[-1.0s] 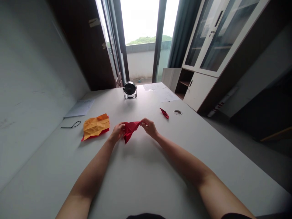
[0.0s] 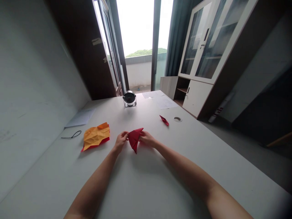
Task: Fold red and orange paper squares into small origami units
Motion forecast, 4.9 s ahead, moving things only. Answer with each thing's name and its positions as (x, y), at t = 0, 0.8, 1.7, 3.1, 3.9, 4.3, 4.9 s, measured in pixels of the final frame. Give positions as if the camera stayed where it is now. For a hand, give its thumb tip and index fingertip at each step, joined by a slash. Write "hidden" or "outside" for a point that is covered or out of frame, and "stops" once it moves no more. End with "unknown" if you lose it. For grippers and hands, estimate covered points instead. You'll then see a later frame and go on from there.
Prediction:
left hand: (129, 133)/(130, 135) (137, 139)/(134, 129) (131, 138)/(131, 133) (131, 134)/(132, 131) (130, 134)/(132, 133) (132, 135)/(133, 130) (135, 137)/(136, 137)
right hand: (136, 136)/(135, 135) (141, 134)/(139, 132) (143, 135)/(138, 134) (141, 132)/(139, 132) (139, 133)/(140, 135) (140, 132)/(139, 129) (138, 134)/(139, 132)

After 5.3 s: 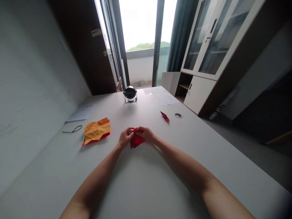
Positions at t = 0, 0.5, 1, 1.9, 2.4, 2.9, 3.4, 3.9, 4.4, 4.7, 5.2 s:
red origami paper: (136, 139) (135, 139) (134, 141) (135, 141) (135, 141) (136, 136) (135, 129) (133, 123) (136, 127) (134, 131) (135, 131)
left hand: (135, 133)/(135, 129) (134, 132)/(134, 131) (134, 132)/(134, 132) (132, 130)/(133, 133) (133, 131)/(134, 133) (130, 129)/(131, 132) (127, 127)/(128, 130) (127, 127)/(127, 128) (131, 129)/(133, 129) (131, 128)/(134, 129) (135, 133)/(134, 127)
right hand: (137, 133)/(137, 133) (137, 132)/(137, 132) (138, 135)/(137, 135) (138, 134)/(135, 132) (137, 133)/(136, 132) (139, 128)/(141, 131) (145, 122)/(143, 126) (139, 129)/(137, 129) (140, 127)/(137, 127) (138, 130)/(137, 130) (138, 131)/(138, 130)

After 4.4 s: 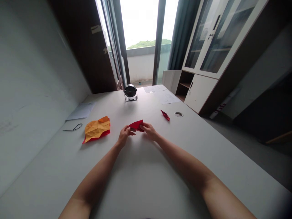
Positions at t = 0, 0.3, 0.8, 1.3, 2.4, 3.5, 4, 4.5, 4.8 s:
red origami paper: (136, 125) (134, 130) (136, 130) (135, 137) (138, 129) (137, 135) (137, 132) (139, 129) (136, 127)
left hand: (131, 127)/(133, 128) (131, 127)/(134, 128) (136, 131)/(134, 125) (134, 130)/(136, 133) (133, 128)/(134, 131) (133, 128)/(134, 131) (132, 129)/(133, 129) (135, 131)/(132, 129) (131, 128)/(129, 127)
right hand: (141, 126)/(138, 125) (138, 128)/(137, 129) (138, 130)/(138, 128) (137, 132)/(139, 135) (139, 128)/(139, 128) (139, 129)/(138, 127) (140, 127)/(139, 127) (142, 124)/(141, 124) (142, 125)/(138, 123)

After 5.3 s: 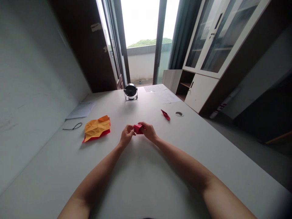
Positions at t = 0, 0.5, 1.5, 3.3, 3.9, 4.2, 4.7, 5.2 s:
red origami paper: (138, 129) (135, 130) (138, 138) (138, 129) (137, 130) (134, 130) (138, 131) (139, 133)
right hand: (142, 128)/(138, 124) (138, 131)/(134, 128) (138, 133)/(133, 130) (140, 129)/(135, 127) (140, 129)/(136, 124) (138, 129)/(135, 124) (140, 125)/(137, 123) (140, 126)/(139, 127)

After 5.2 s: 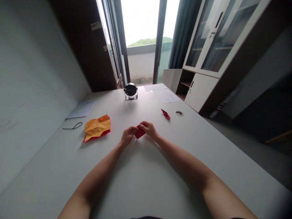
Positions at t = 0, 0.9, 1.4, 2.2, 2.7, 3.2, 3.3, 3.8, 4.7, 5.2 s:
red origami paper: (139, 132) (133, 128) (135, 129) (137, 128) (137, 129) (137, 131) (137, 131) (138, 130) (134, 127) (138, 128)
left hand: (137, 131)/(138, 130) (131, 125)/(133, 127) (132, 126)/(131, 124) (135, 128)/(134, 128) (133, 129)/(135, 127) (134, 128)/(136, 129) (134, 128)/(135, 129) (134, 128)/(134, 130) (135, 130)/(137, 126) (136, 129)/(136, 126)

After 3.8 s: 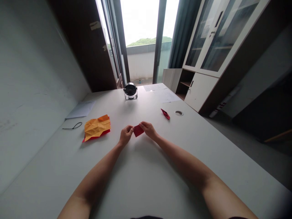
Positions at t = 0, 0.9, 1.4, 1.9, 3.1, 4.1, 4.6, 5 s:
right hand: (140, 124)/(140, 128) (138, 127)/(137, 127) (138, 126)/(138, 125) (138, 127)/(138, 129) (138, 129)/(136, 127) (137, 128)/(138, 129) (137, 128)/(140, 132) (137, 130)/(137, 131)

